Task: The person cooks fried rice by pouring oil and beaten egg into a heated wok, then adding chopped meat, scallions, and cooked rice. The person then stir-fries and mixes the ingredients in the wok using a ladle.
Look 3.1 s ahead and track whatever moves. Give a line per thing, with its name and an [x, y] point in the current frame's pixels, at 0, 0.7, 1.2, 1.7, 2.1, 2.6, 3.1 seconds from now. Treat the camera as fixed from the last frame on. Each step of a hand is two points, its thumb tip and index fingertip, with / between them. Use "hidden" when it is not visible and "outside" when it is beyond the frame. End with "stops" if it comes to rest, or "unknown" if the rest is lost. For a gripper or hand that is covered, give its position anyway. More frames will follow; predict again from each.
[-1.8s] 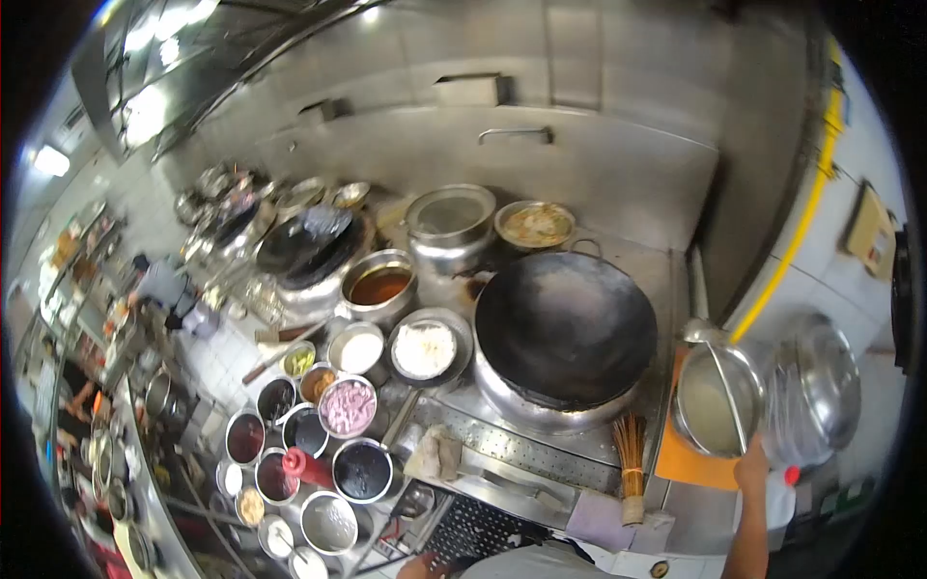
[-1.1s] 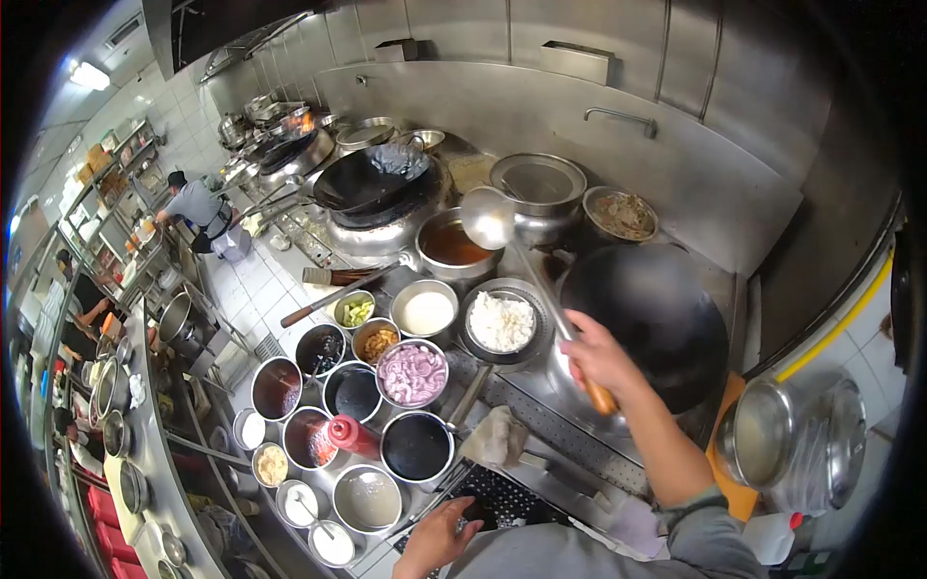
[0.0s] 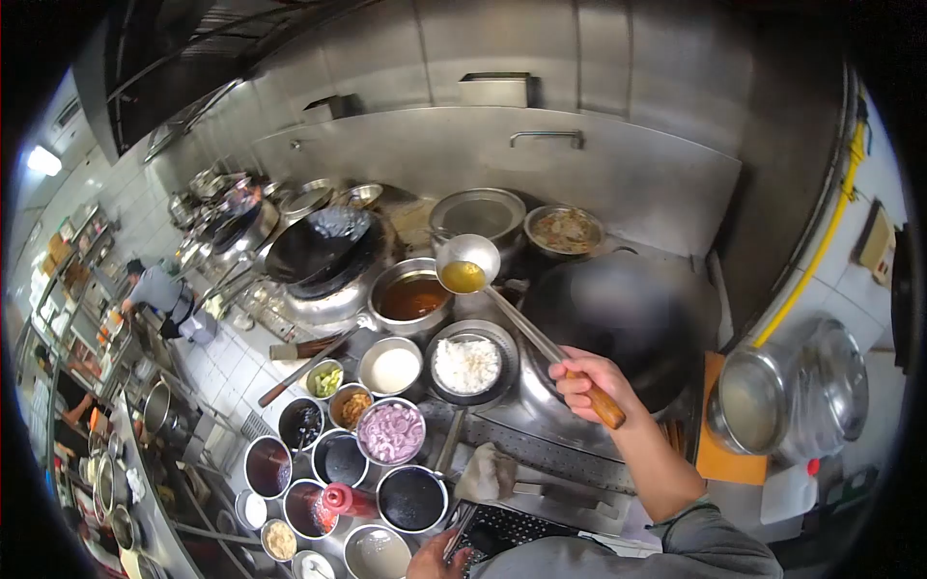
long steel ladle with wooden handle: [521, 321] [672, 325] [685, 330] [477, 319] [437, 326] [501, 321] [662, 356]
left hand: [471, 552]/[457, 534] [621, 439]/[618, 417] [631, 427]/[623, 413] [498, 530]/[487, 510] [451, 557]/[443, 542] [441, 539]/[433, 524] [503, 528]/[499, 512]
right hand: [571, 364]/[555, 355] [683, 384]/[681, 359] [700, 394]/[695, 370] [501, 373]/[500, 345] [459, 374]/[460, 349] [557, 373]/[542, 352] [675, 417]/[673, 391]

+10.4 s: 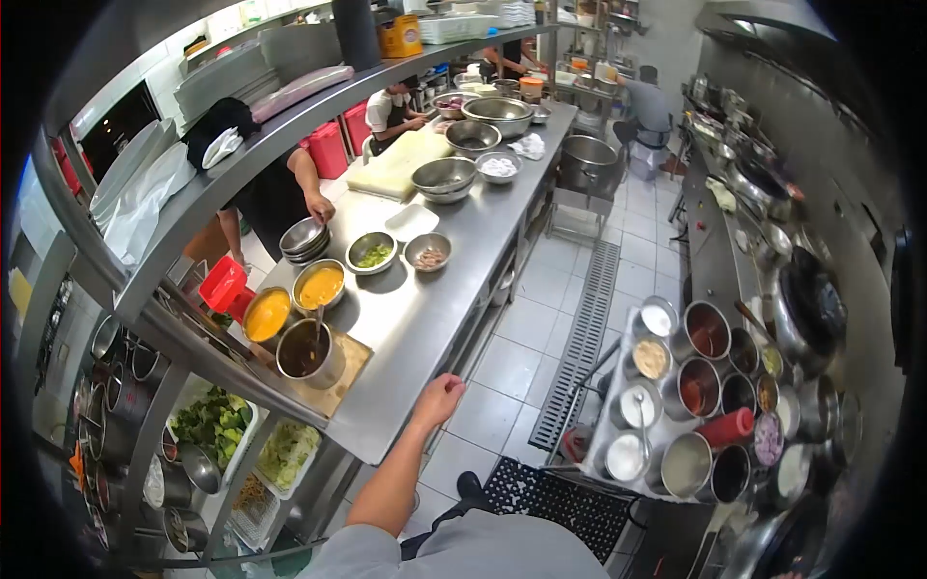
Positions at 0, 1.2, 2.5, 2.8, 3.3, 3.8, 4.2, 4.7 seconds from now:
long steel ladle with wooden handle: hidden [356, 237] [335, 204] [339, 199] [344, 199] [337, 190] [324, 175] [290, 228]
small steel bowl for chopped meat: [427, 253] [427, 253] [427, 257] [430, 256] [417, 300] [378, 336] [380, 335] [393, 350]

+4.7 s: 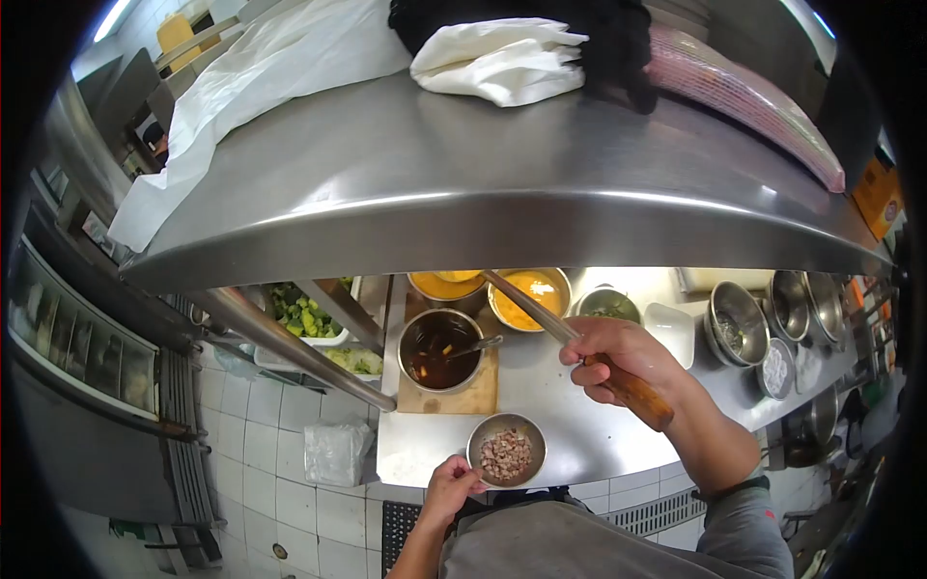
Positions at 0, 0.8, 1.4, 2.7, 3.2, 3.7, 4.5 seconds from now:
long steel ladle with wooden handle: [536, 313] [520, 315] [503, 327] [357, 393] outside hidden hidden
small steel bowl for chopped meat: [505, 450] [480, 463] [429, 412] [400, 315] outside hidden hidden
left hand: [479, 468]/[470, 473] [455, 484]/[448, 488] [424, 428]/[416, 434] [438, 324]/[430, 328] [568, 505]/[556, 505] unknown
right hand: [577, 349]/[575, 342] [558, 359]/[545, 339] [548, 345]/[548, 357] [391, 458]/[385, 468] unknown

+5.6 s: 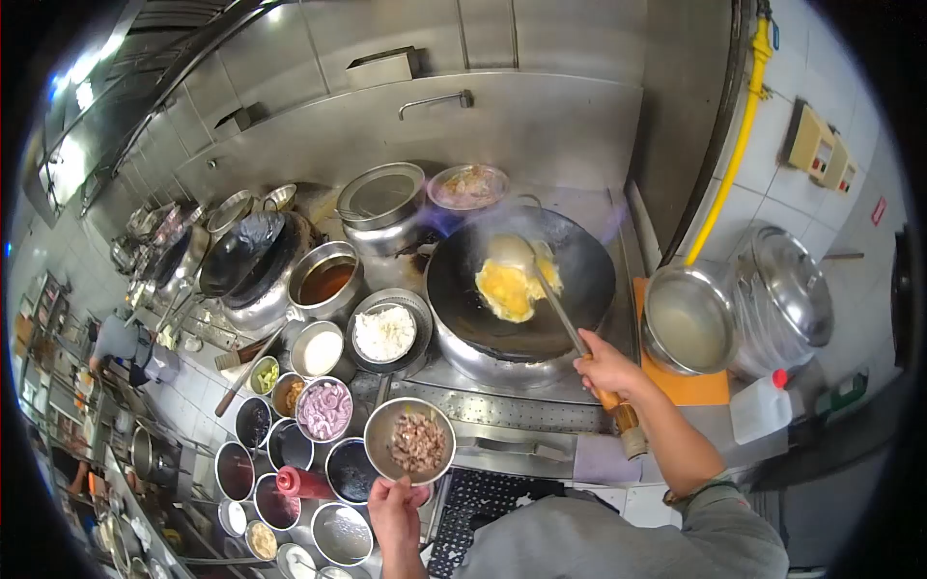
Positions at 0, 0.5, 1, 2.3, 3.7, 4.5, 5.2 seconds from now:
long steel ladle with wooden handle: [559, 310] [590, 309] [622, 286] [569, 320] [576, 296] stops
small steel bowl for chopped meat: [408, 441] [440, 360] [511, 246] outside hidden hidden hidden
left hand: [402, 481]/[398, 487] [417, 413]/[414, 420] [469, 284]/[466, 277] outside [519, 499]/[498, 485] [534, 482]/[522, 467] [533, 489]/[522, 474]
right hand: [583, 364]/[584, 336] [630, 367]/[617, 338] [678, 358]/[661, 326] [615, 341]/[605, 315] [615, 357]/[609, 326] [620, 363]/[613, 331] [627, 355]/[616, 322]

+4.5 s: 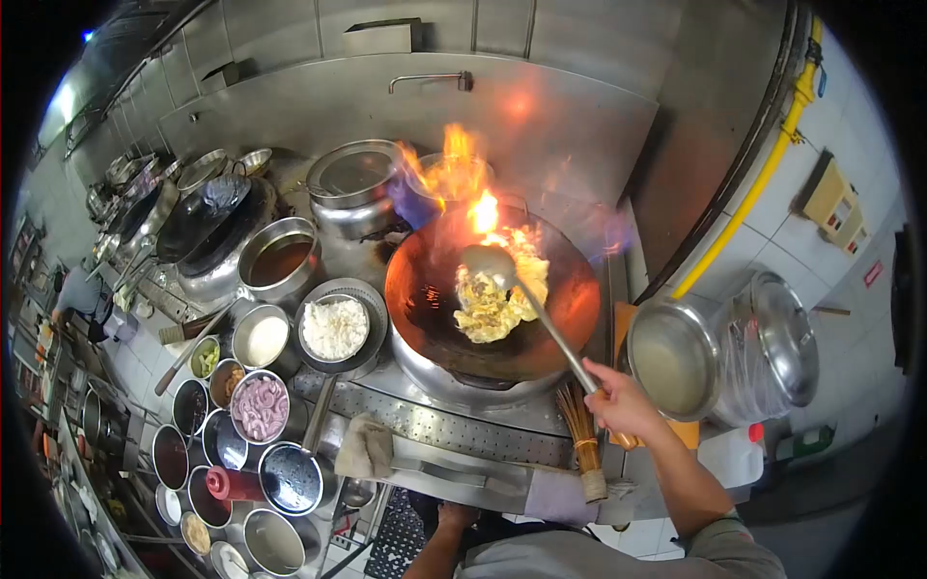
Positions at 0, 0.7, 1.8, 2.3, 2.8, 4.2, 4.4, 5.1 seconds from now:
long steel ladle with wooden handle: [549, 324] [554, 318] [601, 334] [548, 314] [517, 331] [596, 344] [576, 365] hidden
steel bowl for cooked rice: [335, 327] [335, 327] [335, 327] [335, 328] [338, 325] [405, 273] [360, 393] hidden
left hand: [482, 505]/[470, 486] [480, 512]/[469, 493] [497, 403]/[487, 401] [321, 361]/[312, 363] [319, 348]/[320, 351] [378, 330]/[379, 340] unknown
right hand: [596, 406]/[593, 368] [606, 398]/[598, 358] [694, 390]/[669, 362] [573, 412]/[584, 374] [601, 428]/[584, 384] [636, 398]/[626, 408] unknown

